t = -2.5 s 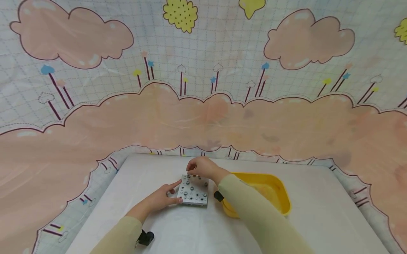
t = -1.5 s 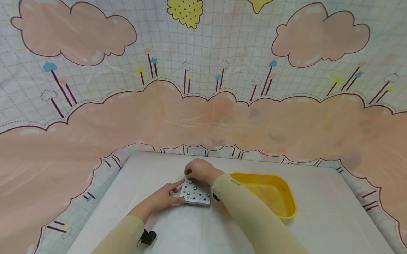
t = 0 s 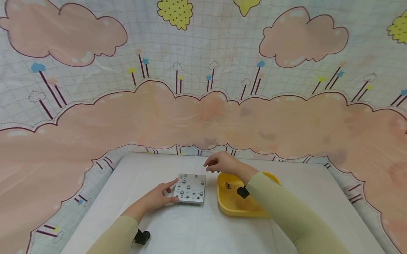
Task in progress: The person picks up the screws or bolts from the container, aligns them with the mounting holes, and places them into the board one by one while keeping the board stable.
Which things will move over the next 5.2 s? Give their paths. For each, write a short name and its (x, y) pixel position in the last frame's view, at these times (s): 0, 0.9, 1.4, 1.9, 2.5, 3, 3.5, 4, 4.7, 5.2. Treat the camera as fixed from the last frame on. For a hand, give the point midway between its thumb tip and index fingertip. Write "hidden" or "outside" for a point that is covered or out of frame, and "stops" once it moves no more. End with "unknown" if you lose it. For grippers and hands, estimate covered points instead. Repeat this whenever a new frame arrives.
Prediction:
small silver screw: (229, 186) (229, 186) (229, 185) (230, 185) (231, 184) (233, 186) (235, 185) (236, 186) (234, 183) (228, 175)
right hand: (201, 169) (226, 185) (226, 188) (226, 188) (228, 188) (229, 189) (230, 188) (231, 189) (229, 185) (221, 176)

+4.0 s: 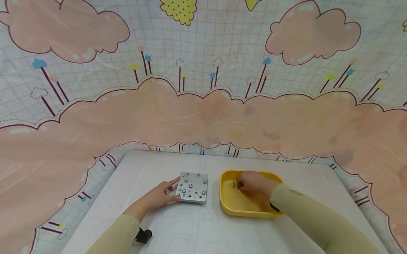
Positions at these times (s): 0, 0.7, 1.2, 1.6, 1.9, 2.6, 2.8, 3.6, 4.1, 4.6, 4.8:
small silver screw: (238, 186) (237, 182) (231, 175) (216, 174) (201, 174) (182, 179) (182, 182) stops
right hand: (234, 188) (232, 184) (224, 175) (210, 174) (196, 173) (178, 180) (178, 183) (176, 185) (176, 179) (196, 172) (211, 173)

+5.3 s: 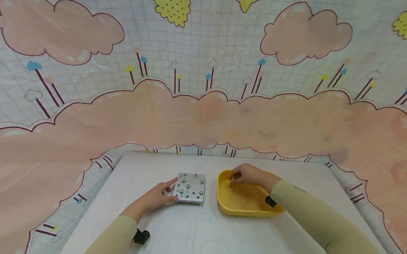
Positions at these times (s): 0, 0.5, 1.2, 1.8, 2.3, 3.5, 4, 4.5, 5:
small silver screw: (231, 185) (231, 184) (232, 185) (232, 183) (230, 177) (194, 188) (192, 191) stops
right hand: (227, 182) (227, 185) (230, 188) (226, 185) (226, 179) (190, 188) (189, 191) (189, 192) (186, 195)

